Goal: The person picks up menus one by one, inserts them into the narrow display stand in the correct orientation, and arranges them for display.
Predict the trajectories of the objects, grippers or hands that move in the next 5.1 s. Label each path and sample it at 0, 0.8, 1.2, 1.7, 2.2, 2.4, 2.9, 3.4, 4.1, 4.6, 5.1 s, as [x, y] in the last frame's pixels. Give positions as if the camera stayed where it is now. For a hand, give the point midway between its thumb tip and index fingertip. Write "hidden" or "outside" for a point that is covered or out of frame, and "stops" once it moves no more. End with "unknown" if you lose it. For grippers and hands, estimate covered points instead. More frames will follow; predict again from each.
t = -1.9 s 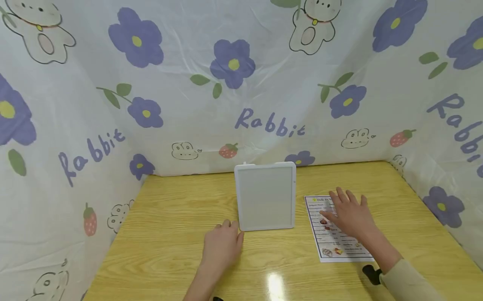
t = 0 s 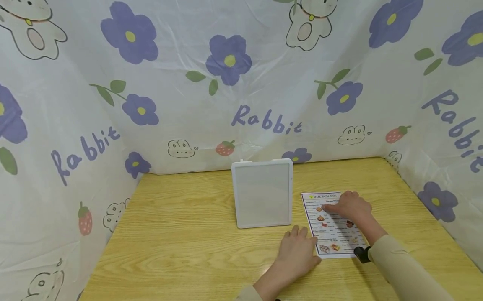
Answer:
printed dim sum menu sheet: [334, 224] [335, 224] [334, 223] [332, 216] [326, 208] [323, 204] [315, 200] [308, 200] [302, 197] [296, 193] [292, 184]
left hand: [310, 247] [312, 248] [308, 249] [306, 231] [298, 224] [299, 230] [291, 229] [279, 227] [266, 216] [256, 205] [254, 202]
right hand: [327, 205] [334, 200] [336, 204] [332, 197] [329, 188] [327, 184] [323, 183] [314, 195] [306, 203] [298, 199] [293, 190]

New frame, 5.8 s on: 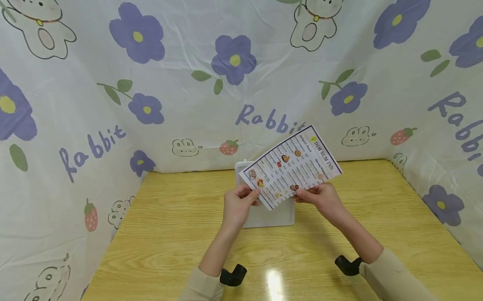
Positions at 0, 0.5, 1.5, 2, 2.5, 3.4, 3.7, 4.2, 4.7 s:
printed dim sum menu sheet: [291, 169] [293, 157] [286, 117] [289, 118] [285, 118] [275, 135] [273, 129] [268, 130] [264, 138]
left hand: [253, 188] [250, 170] [245, 137] [251, 140] [246, 143] [243, 148] [243, 152] [242, 159] [241, 159]
right hand: [287, 185] [282, 171] [278, 139] [282, 140] [283, 141] [282, 138] [281, 141] [278, 141] [276, 146]

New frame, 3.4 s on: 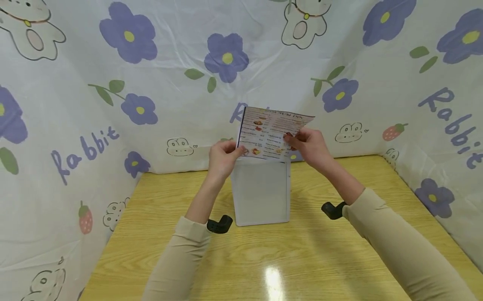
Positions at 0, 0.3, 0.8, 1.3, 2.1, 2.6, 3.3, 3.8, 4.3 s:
printed dim sum menu sheet: [269, 134] [267, 128] [262, 128] [259, 136] [260, 148] [262, 156] [262, 159] stops
left hand: [238, 147] [238, 151] [237, 157] stops
right hand: [276, 136] [275, 139] [273, 140] [270, 145] [272, 156] [274, 162] [274, 160] [273, 154] [272, 147]

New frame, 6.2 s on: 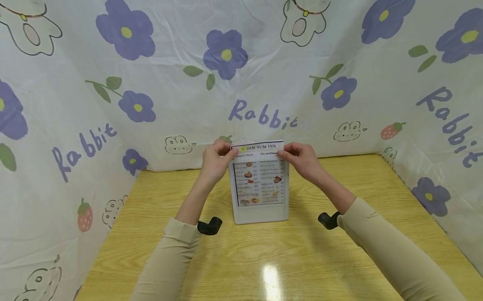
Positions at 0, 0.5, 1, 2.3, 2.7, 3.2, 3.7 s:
printed dim sum menu sheet: [259, 175] [260, 178] [260, 179] [261, 184] stops
left hand: [231, 150] [233, 154] [232, 151] [234, 157] [221, 166] [230, 191] [233, 197]
right hand: [271, 153] [271, 148] [272, 147] [272, 152] [282, 159] [281, 185] [277, 191]

